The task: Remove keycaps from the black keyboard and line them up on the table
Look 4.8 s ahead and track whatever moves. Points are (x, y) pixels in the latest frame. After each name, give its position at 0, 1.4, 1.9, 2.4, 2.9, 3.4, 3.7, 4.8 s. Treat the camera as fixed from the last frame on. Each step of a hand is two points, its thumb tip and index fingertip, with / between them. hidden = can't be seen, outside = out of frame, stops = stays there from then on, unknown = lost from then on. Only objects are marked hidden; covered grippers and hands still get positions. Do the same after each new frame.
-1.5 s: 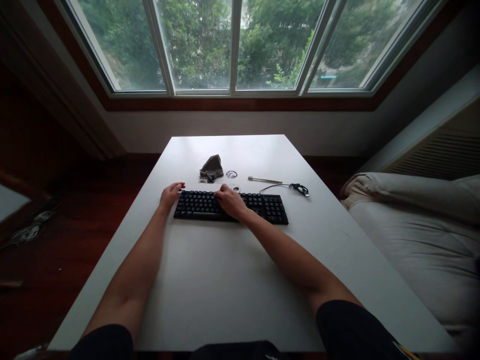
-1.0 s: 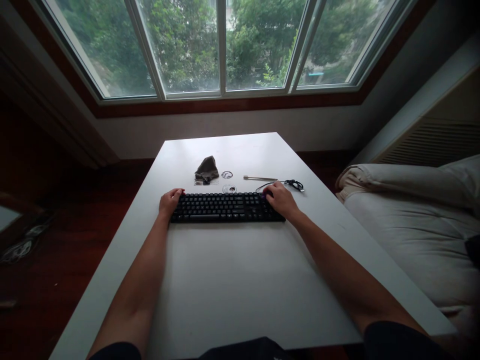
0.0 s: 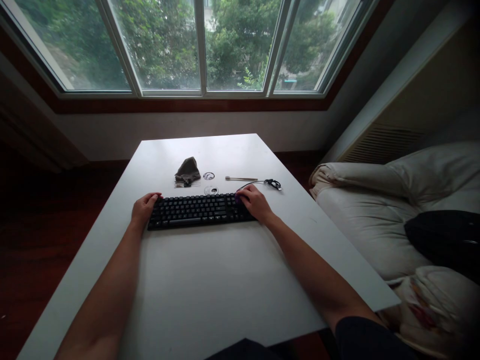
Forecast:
purple cloth: (240, 199) (250, 194) (246, 196) (246, 202) (248, 205) (248, 207) (261, 203) (257, 198)
right hand: (242, 195)/(237, 193) (253, 198)/(248, 198) (248, 200)/(241, 199) (249, 209)/(242, 209) (252, 210)/(246, 210) (252, 213)/(245, 213) (263, 209)/(259, 208) (260, 199)/(255, 195)

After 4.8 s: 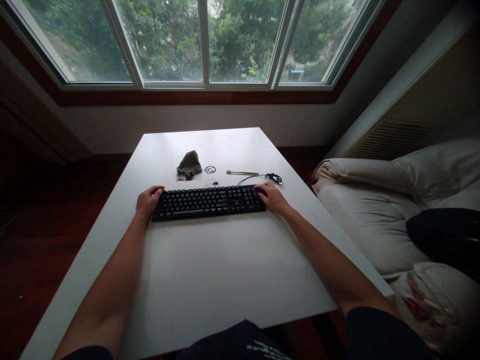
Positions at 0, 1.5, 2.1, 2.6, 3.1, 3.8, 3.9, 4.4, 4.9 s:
purple cloth: (257, 192) (202, 201) (195, 203) (203, 194) (193, 194) (203, 192) (202, 192) (179, 197) (206, 195)
left hand: (161, 190)/(164, 189) (160, 191)/(163, 189) (159, 190)/(162, 188) (199, 197)/(201, 190) (191, 186)/(193, 188) (205, 195)/(203, 195) (202, 195)/(200, 195) (179, 190)/(178, 191) (205, 193)/(202, 194)
right hand: (261, 193)/(255, 189) (207, 204)/(201, 205) (195, 204)/(195, 202) (204, 185)/(208, 188) (225, 184)/(225, 186) (244, 179)/(243, 181) (243, 180)/(242, 182) (248, 176)/(247, 178) (254, 181)/(253, 182)

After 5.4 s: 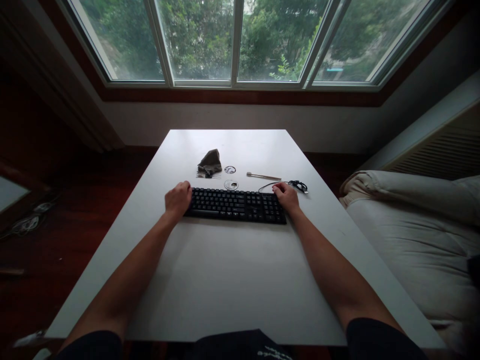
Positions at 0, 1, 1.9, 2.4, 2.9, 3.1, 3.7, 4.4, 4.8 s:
purple cloth: (190, 195) (189, 189) (207, 191) (179, 190) (219, 200) (211, 200) (170, 192) (174, 194) (209, 199)
left hand: (192, 188)/(191, 190) (190, 187)/(190, 185) (209, 192)/(209, 190) (178, 187)/(178, 187) (221, 202)/(219, 197) (212, 203)/(208, 202) (171, 189)/(169, 189) (174, 182)/(173, 184) (213, 201)/(214, 198)

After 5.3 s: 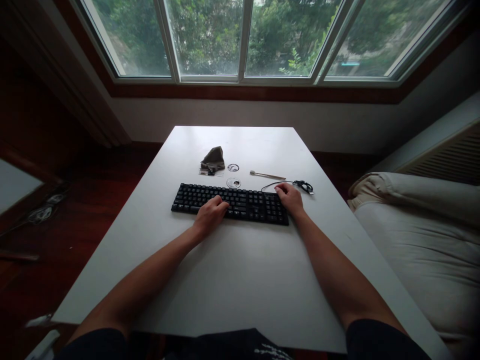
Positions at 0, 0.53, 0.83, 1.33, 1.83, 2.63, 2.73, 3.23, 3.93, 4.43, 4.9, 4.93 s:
left hand: (227, 208)/(230, 208) (194, 195)/(196, 191) (227, 209)/(229, 208) (212, 206)/(215, 204) (193, 206)/(196, 205) (218, 212)/(221, 214) (214, 212)/(218, 214) (177, 200)/(180, 198) (221, 205)/(223, 206) (254, 216)/(259, 216) (233, 192)/(239, 186) (233, 193)/(238, 187)

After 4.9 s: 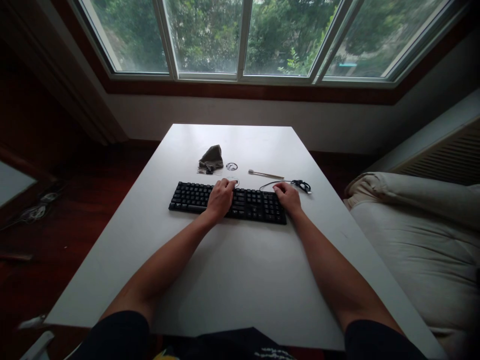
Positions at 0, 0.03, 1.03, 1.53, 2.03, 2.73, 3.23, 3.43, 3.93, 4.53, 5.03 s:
purple cloth: hidden hidden hidden hidden hidden hidden hidden hidden (295, 228) (207, 166) (211, 168)
left hand: (232, 191)/(238, 185) (232, 192)/(237, 186) (250, 204)/(253, 203) (257, 213)/(260, 216) (255, 194)/(262, 196) (274, 193)/(280, 191) (287, 195)/(294, 195) (286, 199)/(291, 201) (293, 225)/(299, 228) (202, 163)/(205, 164) (212, 173)/(211, 168)
right hand: (276, 188)/(274, 189) (276, 188)/(274, 189) (276, 188)/(274, 189) (276, 187)/(275, 188) (277, 188)/(275, 188) (283, 182)/(281, 185) (296, 178)/(291, 182) (299, 177)/(294, 182) (298, 178)/(295, 181) (293, 180)/(289, 182) (293, 180)/(288, 182)

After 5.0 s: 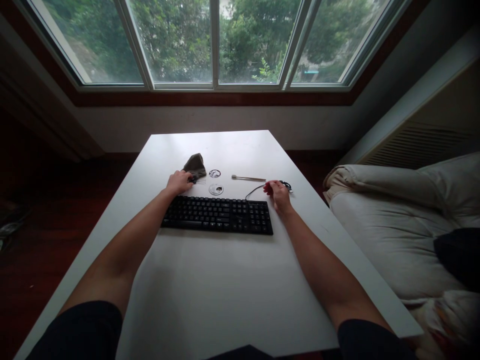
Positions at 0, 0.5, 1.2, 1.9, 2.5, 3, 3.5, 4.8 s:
black keyboard: (213, 215) (213, 215) (213, 215) (213, 215) (213, 215) (212, 214) (215, 218) (220, 232)
purple cloth: (191, 179) (186, 180) (207, 192) (255, 173) (212, 175) stops
small black keycap puller: (193, 180) (186, 181) (203, 172) (179, 186) (191, 194) (211, 191) (263, 188) (248, 163)
left hand: (192, 183)/(192, 179) (186, 185)/(185, 182) (209, 170)/(207, 173) (186, 188)/(185, 187) (191, 197)/(189, 196) (162, 196)/(163, 192) (162, 208)/(166, 201) (166, 199)/(170, 203)
right hand: (270, 182)/(267, 184) (270, 181)/(267, 185) (230, 196)/(228, 192) (260, 169)/(260, 165) (195, 201)/(190, 195) (215, 196)/(212, 194) (261, 192)/(262, 188) (244, 165)/(248, 164)

